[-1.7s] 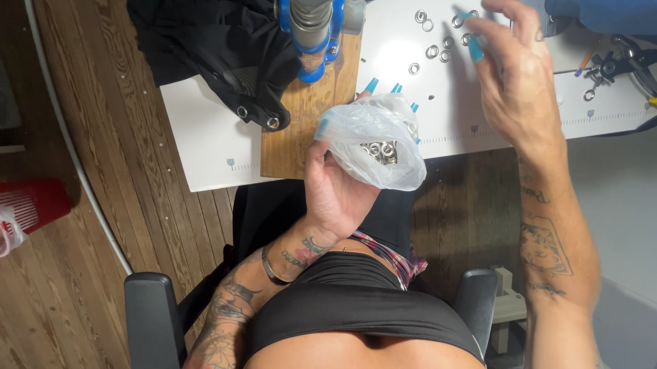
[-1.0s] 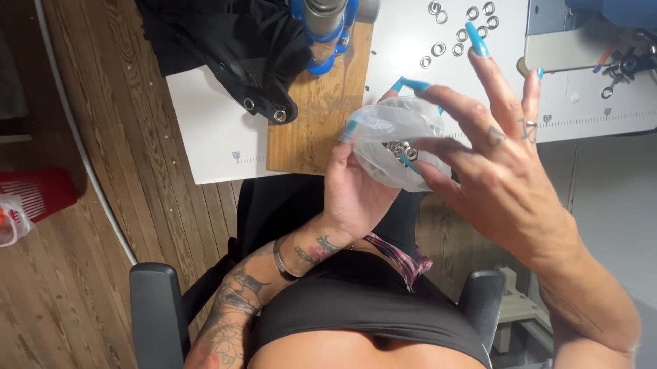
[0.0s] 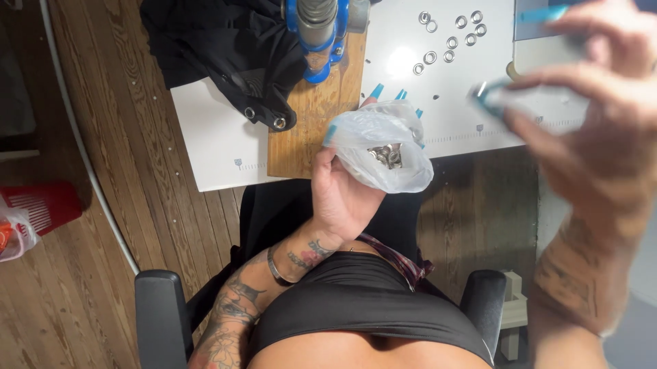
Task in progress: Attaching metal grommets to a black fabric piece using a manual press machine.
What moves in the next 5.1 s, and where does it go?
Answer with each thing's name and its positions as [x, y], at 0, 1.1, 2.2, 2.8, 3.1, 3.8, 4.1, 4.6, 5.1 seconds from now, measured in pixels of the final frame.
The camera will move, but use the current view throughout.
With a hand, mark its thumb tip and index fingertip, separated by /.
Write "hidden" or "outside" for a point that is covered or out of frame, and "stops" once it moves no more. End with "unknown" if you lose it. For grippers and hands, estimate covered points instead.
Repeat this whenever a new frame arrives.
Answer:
clear plastic bag of grommets: [381, 147] [387, 150] [393, 152] [375, 151] [381, 150] [385, 149] [390, 150] [384, 155] [383, 152]
silver metal grommet: [480, 92] [437, 41] stops
silver metal grommet: hidden hidden [421, 168] [439, 40] hidden hidden hidden hidden hidden
left hand: [336, 141]/[373, 101] [346, 145]/[383, 103] [348, 146]/[383, 102] [328, 148]/[357, 105] [332, 143]/[361, 103] [339, 150]/[370, 104] [341, 148]/[374, 104] [341, 151]/[374, 106] [330, 149]/[363, 108]
right hand: [491, 101]/[502, 88] [407, 183]/[412, 182] [434, 172]/[440, 165] [446, 48]/[450, 29] [428, 161]/[440, 148] [412, 166]/[415, 153] [415, 165]/[440, 179] [406, 161]/[424, 171] [466, 135]/[486, 125]

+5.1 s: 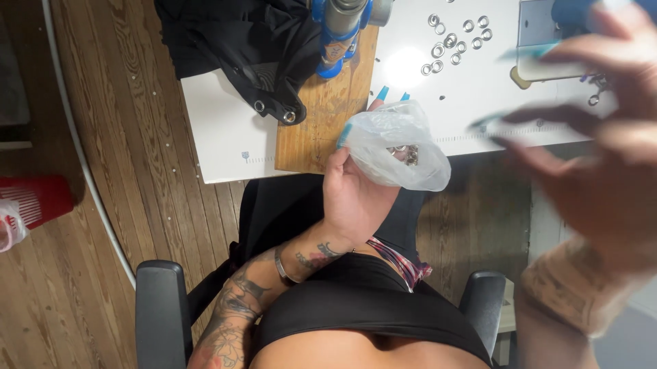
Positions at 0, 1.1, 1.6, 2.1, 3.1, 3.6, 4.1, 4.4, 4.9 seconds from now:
clear plastic bag of grommets: [397, 147] [393, 144] [388, 161] [394, 161] [389, 171] [390, 170] [373, 165] [363, 162] [375, 162]
silver metal grommet: [483, 126] [428, 60] stops
silver metal grommet: hidden hidden hidden hidden hidden hidden [496, 123] [465, 46] hidden
left hand: [347, 142]/[377, 104] [350, 140]/[388, 102] [345, 142]/[390, 111] [348, 144]/[396, 109] [345, 160]/[393, 113] [348, 158]/[393, 115] [319, 154]/[364, 110] [307, 150]/[357, 109] [319, 151]/[370, 101]
right hand: [485, 128]/[505, 119] [423, 162]/[425, 158] [398, 193]/[396, 175] [414, 190]/[431, 181] [402, 188]/[424, 199] [412, 187]/[429, 191] [511, 133]/[521, 125] [468, 49]/[477, 32] [413, 197]/[423, 177]

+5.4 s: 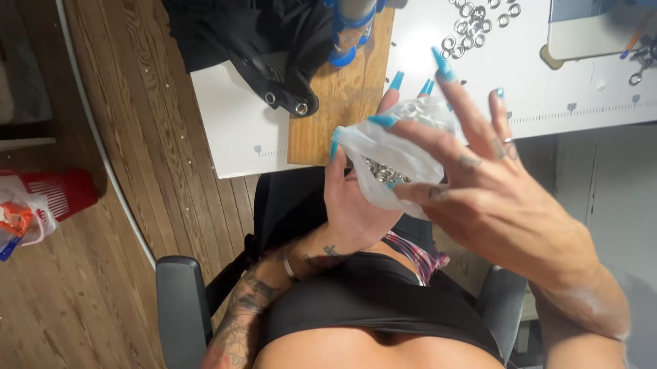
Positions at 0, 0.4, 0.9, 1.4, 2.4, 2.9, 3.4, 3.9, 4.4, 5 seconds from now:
clear plastic bag of grommets: [392, 157] [401, 162] [392, 169] [390, 167] [401, 166] outside outside outside stops
black fabric piece with grommets: [257, 41] [257, 41] [257, 41] [257, 41] [257, 41] [257, 41] [257, 41] [257, 41] [232, 18] [234, 50]
silver metal grommet: hidden hidden hidden hidden [479, 69] [463, 75] stops
left hand: [340, 146]/[392, 98] [340, 150]/[401, 97] [334, 162]/[395, 103] [334, 157]/[395, 104] [341, 143]/[397, 97] outside outside [312, 182]/[295, 179] [251, 126]/[250, 125] [195, 159]/[199, 163]
right hand: [428, 206]/[408, 214] [428, 194]/[437, 185] [413, 193]/[428, 184] [415, 176]/[432, 188] [492, 72]/[500, 68] [551, 126]/[575, 98] [552, 179]/[574, 159] [461, 150]/[480, 135] [332, 170]/[329, 157] [338, 101]/[318, 100]

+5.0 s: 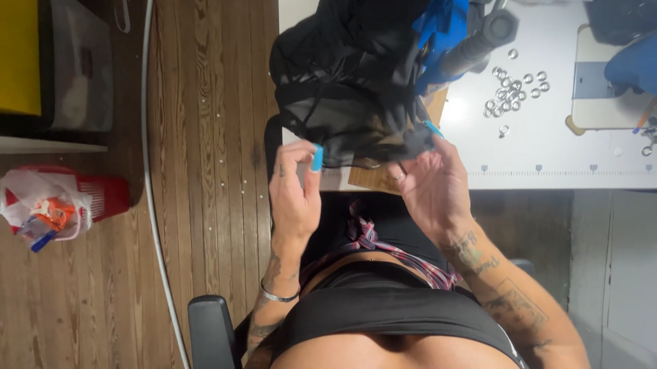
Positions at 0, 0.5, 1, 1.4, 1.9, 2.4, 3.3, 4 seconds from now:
black fabric piece with grommets: [349, 87] [341, 113] [370, 53] [350, 38] [341, 89] [350, 91] [359, 54] [354, 33]
left hand: [315, 160]/[312, 165] [355, 170]/[355, 172] [268, 89]/[281, 60] [203, 55]/[212, 11] [206, 124]/[226, 103] [240, 139]/[253, 109] [301, 117]/[324, 82] [267, 47]/[299, 15]
right hand: [434, 129]/[415, 128] [405, 154]/[388, 174] [480, 81]/[473, 75] [457, 69]/[463, 59] [401, 121]/[398, 96] [436, 117]/[432, 103] [524, 50]/[553, 12] [545, 27]/[559, 4]

